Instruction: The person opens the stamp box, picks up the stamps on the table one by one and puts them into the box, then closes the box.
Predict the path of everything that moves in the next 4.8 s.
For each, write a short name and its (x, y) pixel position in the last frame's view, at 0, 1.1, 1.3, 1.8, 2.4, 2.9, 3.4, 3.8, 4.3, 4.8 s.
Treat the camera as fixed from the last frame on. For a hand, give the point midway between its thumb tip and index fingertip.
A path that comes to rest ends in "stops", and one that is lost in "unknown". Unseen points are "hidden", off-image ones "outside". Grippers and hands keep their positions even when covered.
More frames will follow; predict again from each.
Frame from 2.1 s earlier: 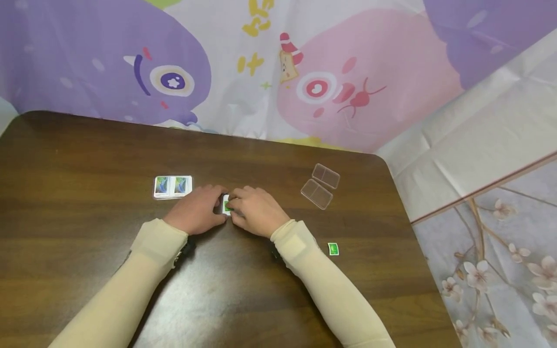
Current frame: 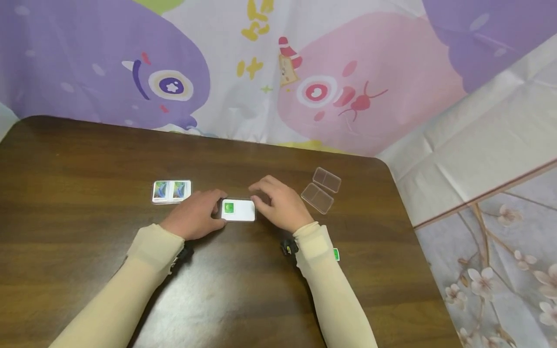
green postage stamp: (336, 254) (336, 254) (336, 254) (336, 254) (336, 254) (336, 254) (315, 231) (312, 226) stops
right hand: (249, 194) (249, 198) (249, 199) (249, 200) (293, 210) (334, 246) (317, 223) (308, 223) stops

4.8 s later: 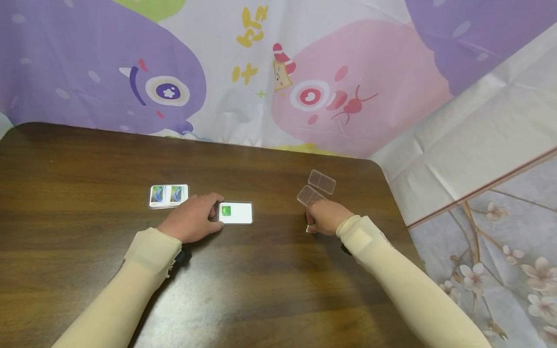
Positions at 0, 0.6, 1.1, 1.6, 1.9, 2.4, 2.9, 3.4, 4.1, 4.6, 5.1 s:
green postage stamp: (309, 228) (308, 224) (304, 226) (301, 220) (300, 227) (300, 226) (297, 217) (288, 191) (258, 187) (251, 194) (246, 211)
right hand: (305, 226) (300, 226) (293, 227) (293, 216) (293, 222) (293, 222) (296, 211) (288, 190) (261, 186) (254, 193) (246, 207)

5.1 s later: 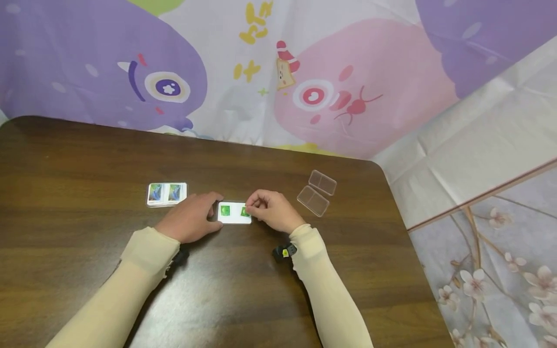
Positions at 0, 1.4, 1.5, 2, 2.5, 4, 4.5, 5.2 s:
right hand: (246, 207) (241, 216) (241, 216) (241, 213) (241, 213) (247, 202) (249, 201) (263, 193)

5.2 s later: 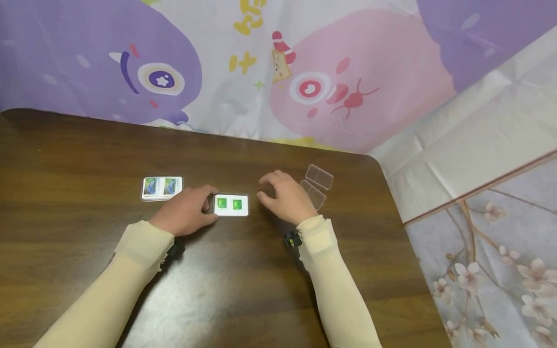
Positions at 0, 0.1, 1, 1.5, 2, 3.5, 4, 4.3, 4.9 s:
clear plastic box lid: (313, 195) (313, 195) (307, 195) (307, 194) (306, 194) (256, 168) (254, 178) (245, 179) (243, 183)
right hand: (259, 188) (272, 186) (309, 201) (309, 201) (308, 201) (257, 171) (254, 179) (249, 183) (247, 186)

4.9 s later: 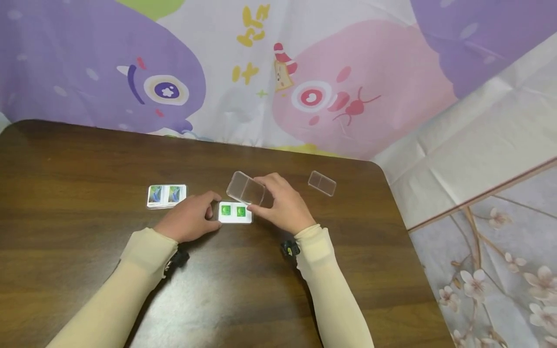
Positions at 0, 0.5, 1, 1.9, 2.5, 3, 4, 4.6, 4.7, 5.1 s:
clear plastic box lid: (246, 189) (243, 191) (237, 203) (236, 208) stops
right hand: (250, 193) (248, 194) (241, 203) (240, 208) (240, 209) (240, 209) (243, 209) stops

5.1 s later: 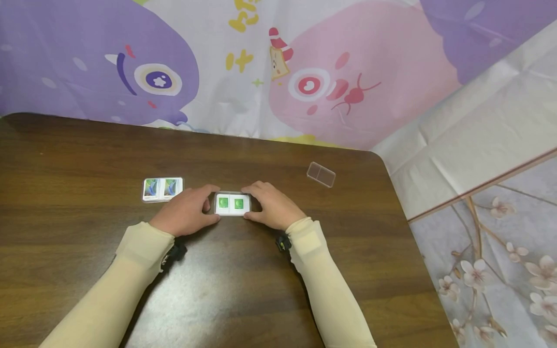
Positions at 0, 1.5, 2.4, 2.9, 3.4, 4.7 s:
green postage stamp: (224, 202) (225, 203) (225, 203) (225, 203) (225, 203) (245, 187)
green postage stamp: (239, 203) (240, 206) (240, 205) (240, 205) (240, 205) (258, 192)
stamp box base with white lining: (232, 204) (234, 207) (234, 205) (234, 206) (234, 206) (252, 191)
clear plastic box lid: (233, 202) (234, 205) (234, 203) (234, 204) (234, 204) (253, 189)
right hand: (242, 202) (241, 206) (242, 204) (243, 202) (243, 204) (260, 194)

